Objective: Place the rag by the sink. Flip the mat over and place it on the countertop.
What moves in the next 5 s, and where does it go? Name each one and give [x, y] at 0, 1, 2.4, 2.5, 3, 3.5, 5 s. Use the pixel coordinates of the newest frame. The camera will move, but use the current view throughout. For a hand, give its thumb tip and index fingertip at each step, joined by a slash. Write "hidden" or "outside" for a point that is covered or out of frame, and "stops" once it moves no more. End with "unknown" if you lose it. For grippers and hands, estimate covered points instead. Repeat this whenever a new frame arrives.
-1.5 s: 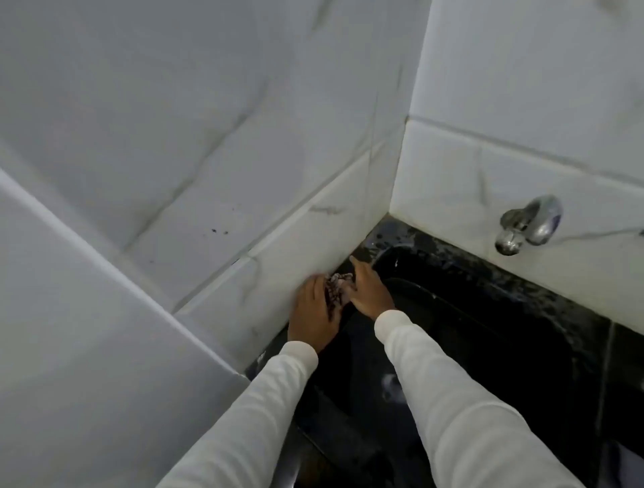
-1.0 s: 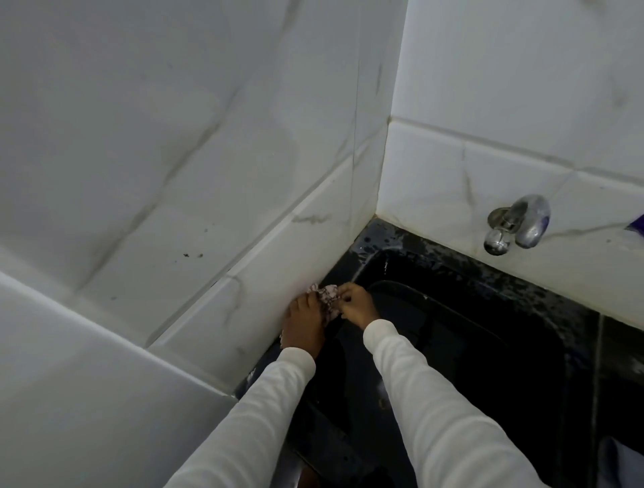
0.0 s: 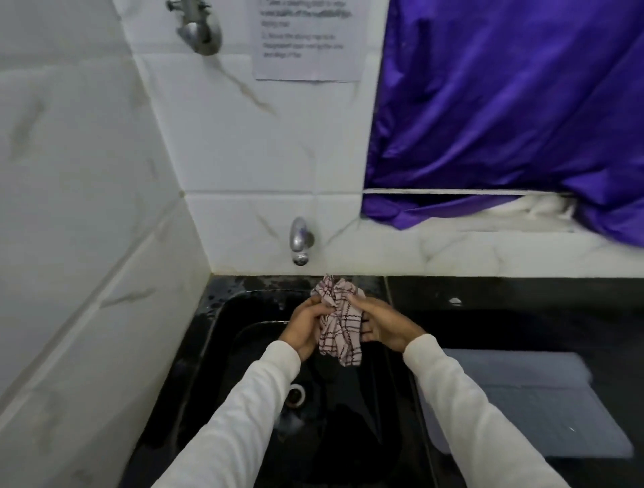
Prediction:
pink plaid rag: [339, 320] [436, 360] outside outside outside outside outside
gray silicone drying mat: [523, 405] [523, 405] [523, 405] [523, 405] [523, 405] [514, 404] [431, 342]
left hand: [335, 313]/[339, 299] [438, 360]/[425, 342] [506, 392]/[504, 380] [520, 393]/[516, 382] [522, 410]/[520, 398] [626, 463]/[619, 438] [436, 371]/[437, 379]
right hand: [346, 296]/[338, 300] [434, 351]/[445, 328] outside outside outside [576, 378]/[556, 357] [381, 263]/[375, 266]

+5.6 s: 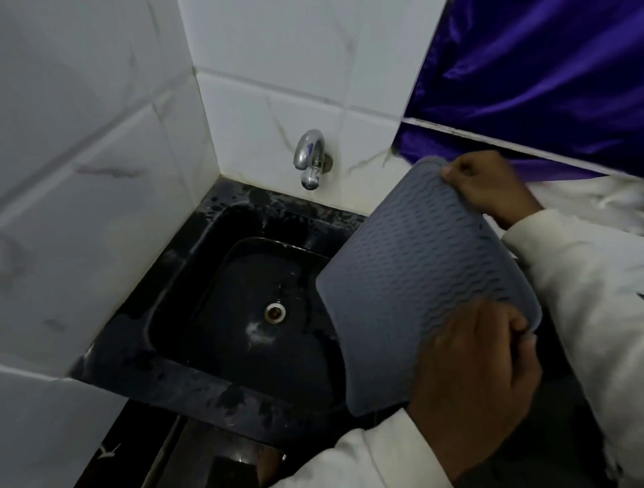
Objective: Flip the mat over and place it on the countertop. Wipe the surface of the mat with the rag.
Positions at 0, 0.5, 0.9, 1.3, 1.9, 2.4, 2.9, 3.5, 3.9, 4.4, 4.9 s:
pink plaid rag: [619, 447] [619, 447] [619, 447] [619, 447] [619, 447] [619, 447] [619, 447] [619, 447] [619, 447] [613, 432] [517, 371]
gray silicone drying mat: [418, 282] [433, 301] [433, 300] [435, 301] [457, 310] [491, 365] [476, 369] [483, 372] stops
left hand: [537, 334]/[522, 336] [520, 358]/[516, 357] [493, 340]/[504, 355] [506, 348]/[509, 363] [545, 383]/[545, 374] [592, 459]/[590, 457] [545, 443]/[545, 429] [447, 372]/[439, 337] [447, 375]/[437, 339] [423, 347]/[413, 317] [407, 315]/[399, 304]
right hand: [441, 167]/[443, 181] [475, 191]/[476, 195] [481, 203]/[483, 207] [491, 207]/[496, 206] [515, 218]/[517, 220] [574, 304]/[574, 320] [559, 345]/[561, 343] [519, 375]/[533, 351] [558, 380]/[566, 363] [633, 416]/[639, 404] [530, 340]/[531, 328]

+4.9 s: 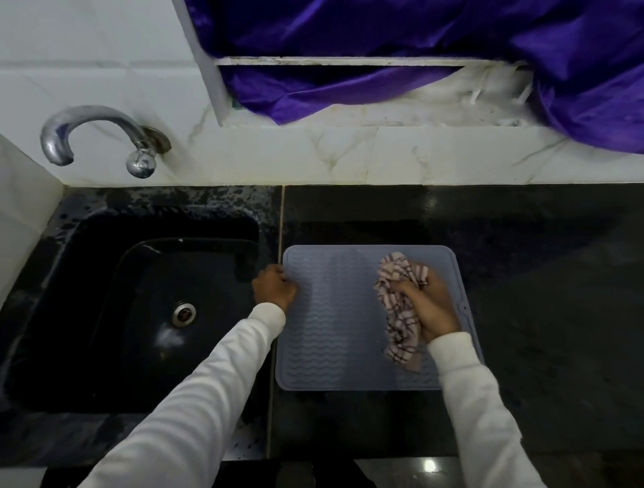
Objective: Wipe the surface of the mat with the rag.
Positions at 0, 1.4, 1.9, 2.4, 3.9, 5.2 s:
pink plaid rag: [401, 307] [384, 272] [457, 275] [333, 275] [341, 272] [328, 270]
left hand: [292, 282]/[286, 271] [286, 267]/[289, 251] [287, 268]/[291, 252] [303, 273]/[295, 245] [291, 275]/[289, 250] [290, 274]/[288, 249]
right hand: [392, 277]/[395, 263] [368, 261]/[366, 246] [439, 260]/[438, 245] [312, 269]/[315, 248] [331, 260]/[330, 242] [316, 267]/[319, 240]

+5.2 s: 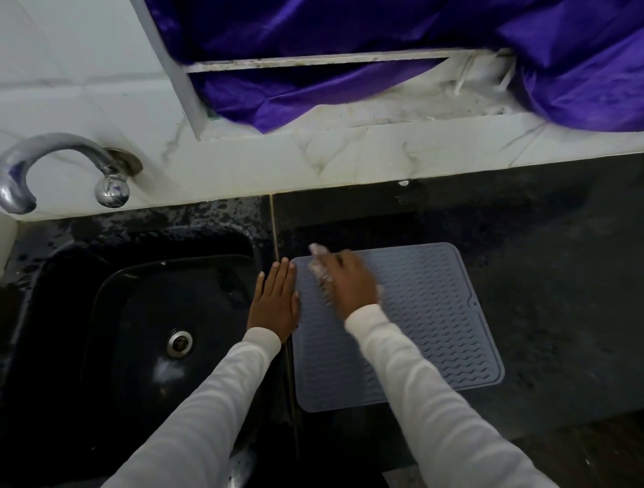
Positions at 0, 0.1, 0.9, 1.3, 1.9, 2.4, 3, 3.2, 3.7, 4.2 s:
pink plaid rag: [332, 280] [323, 289] [442, 279] [350, 270] [379, 271] [467, 268] [319, 293] [333, 293] [426, 288] [464, 280]
right hand: [322, 280]/[321, 252] [305, 292]/[300, 274] [427, 269]/[425, 249] [342, 265]/[343, 247] [375, 279]/[365, 258] [459, 265]/[453, 255] [304, 292]/[302, 273] [320, 290]/[317, 265] [417, 281]/[410, 266] [450, 267]/[455, 260]

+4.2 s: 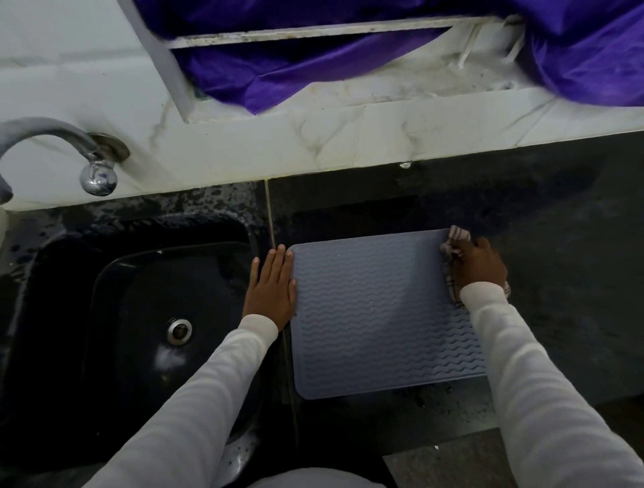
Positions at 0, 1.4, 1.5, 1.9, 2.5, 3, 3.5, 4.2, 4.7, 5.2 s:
pink plaid rag: [466, 266] [449, 268] [455, 267] [318, 270] [314, 276] [322, 270] [434, 259] [320, 283] [377, 279] [353, 282]
right hand: [451, 253]/[456, 245] [434, 257]/[433, 246] [442, 257]/[441, 244] [314, 258]/[318, 238] [300, 276]/[300, 250] [313, 267]/[307, 249] [430, 251]/[424, 239] [313, 296]/[302, 267] [372, 288]/[362, 258] [352, 272]/[352, 251]

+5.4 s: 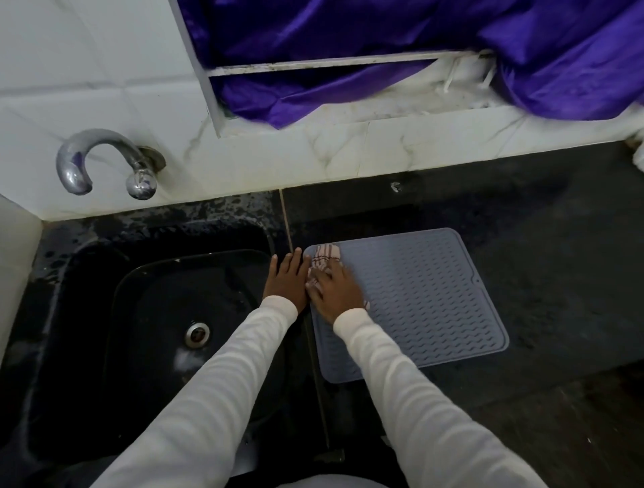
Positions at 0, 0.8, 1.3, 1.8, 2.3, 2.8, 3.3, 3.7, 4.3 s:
pink plaid rag: [330, 276] [402, 268] [426, 259] [320, 284] [389, 267] [378, 261] [348, 263] [432, 246] [317, 265]
left hand: [307, 279]/[304, 252] [313, 278]/[308, 253] [314, 279]/[308, 253] [318, 287]/[311, 254] [313, 278]/[307, 253] stops
right hand: [311, 285]/[316, 270] [389, 262]/[389, 243] [415, 249]/[411, 243] [321, 279]/[327, 262] [389, 277]/[388, 252] [384, 255]/[377, 234] [345, 275]/[338, 253] [433, 249]/[428, 236] [325, 262]/[319, 245]

